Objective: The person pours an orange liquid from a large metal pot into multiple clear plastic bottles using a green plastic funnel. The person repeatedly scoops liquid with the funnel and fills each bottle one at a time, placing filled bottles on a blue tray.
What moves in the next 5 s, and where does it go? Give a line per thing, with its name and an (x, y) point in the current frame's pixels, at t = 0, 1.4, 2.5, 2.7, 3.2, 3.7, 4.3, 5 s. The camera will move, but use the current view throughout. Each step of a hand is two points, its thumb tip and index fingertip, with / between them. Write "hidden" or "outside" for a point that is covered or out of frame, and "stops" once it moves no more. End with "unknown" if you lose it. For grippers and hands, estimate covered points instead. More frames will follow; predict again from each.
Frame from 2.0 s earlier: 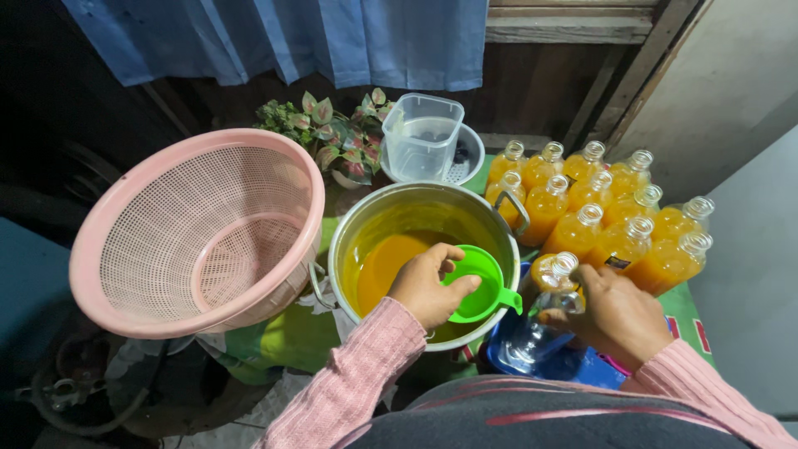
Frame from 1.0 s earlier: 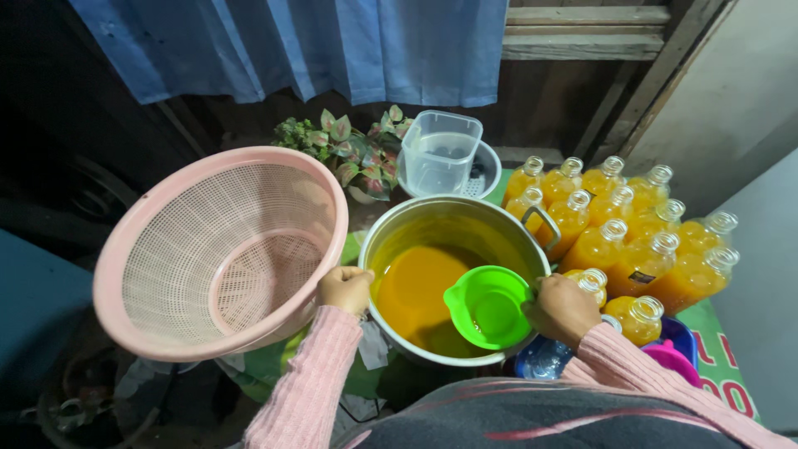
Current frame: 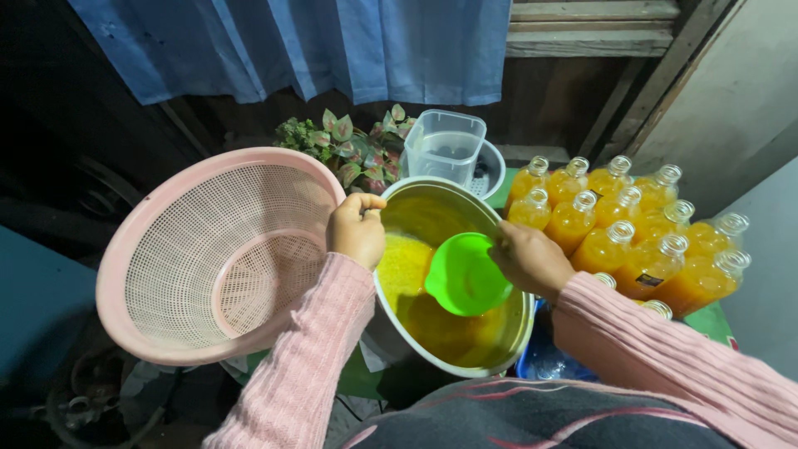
green plastic spouted cup: (469, 274) (445, 299) (509, 244) (567, 238) (744, 312) (789, 358) (758, 371) (744, 375)
large metal pot: (449, 277) (435, 277) stops
left hand: (373, 211)/(382, 207) (367, 216)/(361, 212) (416, 203)/(390, 159) (485, 226)/(465, 165) (602, 279)/(580, 212) (664, 315)/(634, 251) (670, 318)/(642, 251) (705, 275)/(685, 194)
right hand: (493, 253)/(499, 243) (478, 287)/(488, 289) (562, 245)/(557, 250) (630, 246)/(622, 252) outside outside outside outside

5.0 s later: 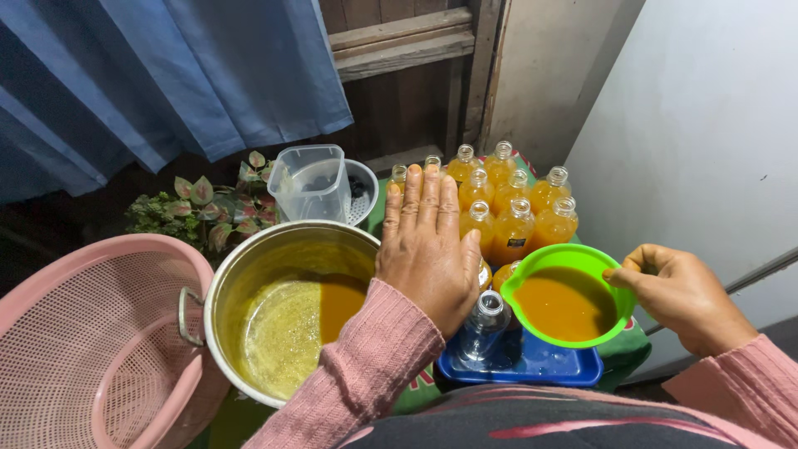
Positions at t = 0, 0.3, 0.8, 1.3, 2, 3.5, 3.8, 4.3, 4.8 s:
left hand: (474, 236)/(441, 175) (471, 237)/(438, 178) (468, 237)/(436, 181) (466, 239)/(434, 185) (464, 240)/(433, 186) stops
right hand: (610, 273)/(619, 285) (610, 269)/(624, 278) (607, 263)/(623, 273) (607, 262)/(623, 270) (605, 258)/(620, 264) (602, 257)/(617, 264) (601, 255)/(617, 262) stops

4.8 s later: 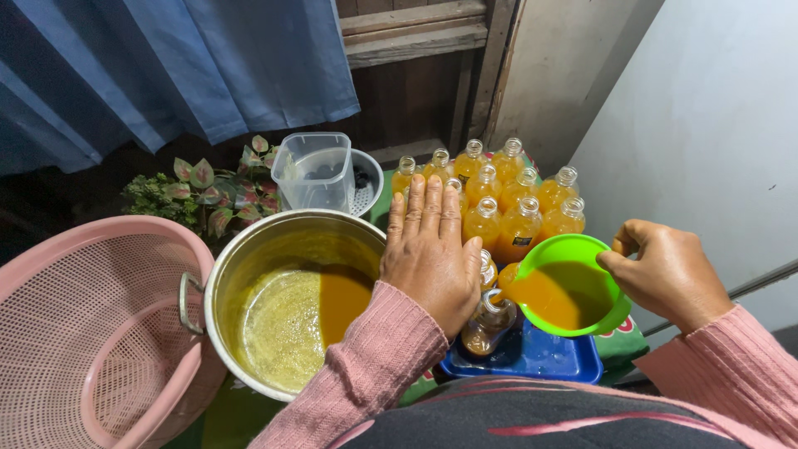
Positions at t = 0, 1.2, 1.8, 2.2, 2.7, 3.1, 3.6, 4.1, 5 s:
green plastic spouted cup: (569, 284) (574, 280) (558, 276) (558, 276) (598, 262) (593, 275) (584, 285) (581, 279) (580, 275)
left hand: (477, 241)/(445, 185) (566, 359)/(556, 212) (543, 343)/(570, 208) (548, 366)/(567, 218) (466, 221)/(444, 158) (493, 242)/(463, 169) (479, 248)/(442, 188) (481, 252)/(445, 192) (472, 257)/(440, 202)
right hand: (607, 256)/(620, 261) (608, 248)/(610, 259) (600, 246)/(577, 256) (615, 247)/(597, 255) (681, 239)/(658, 235) (664, 244)/(639, 248) (646, 256)/(629, 269) (635, 247)/(630, 271) (625, 240)/(633, 272)

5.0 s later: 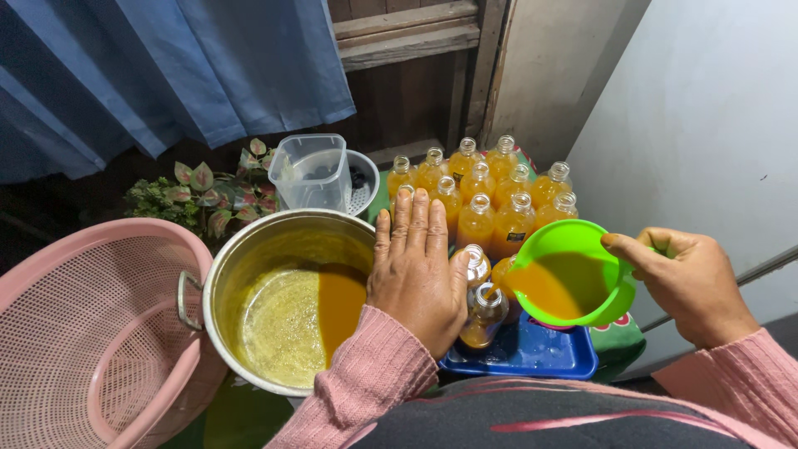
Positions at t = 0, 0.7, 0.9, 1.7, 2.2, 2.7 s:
right hand: (614, 238)/(623, 270) (613, 237)/(618, 267) (611, 236)/(618, 266) (604, 237)/(614, 265) (600, 238)/(610, 267) (596, 239)/(607, 267)

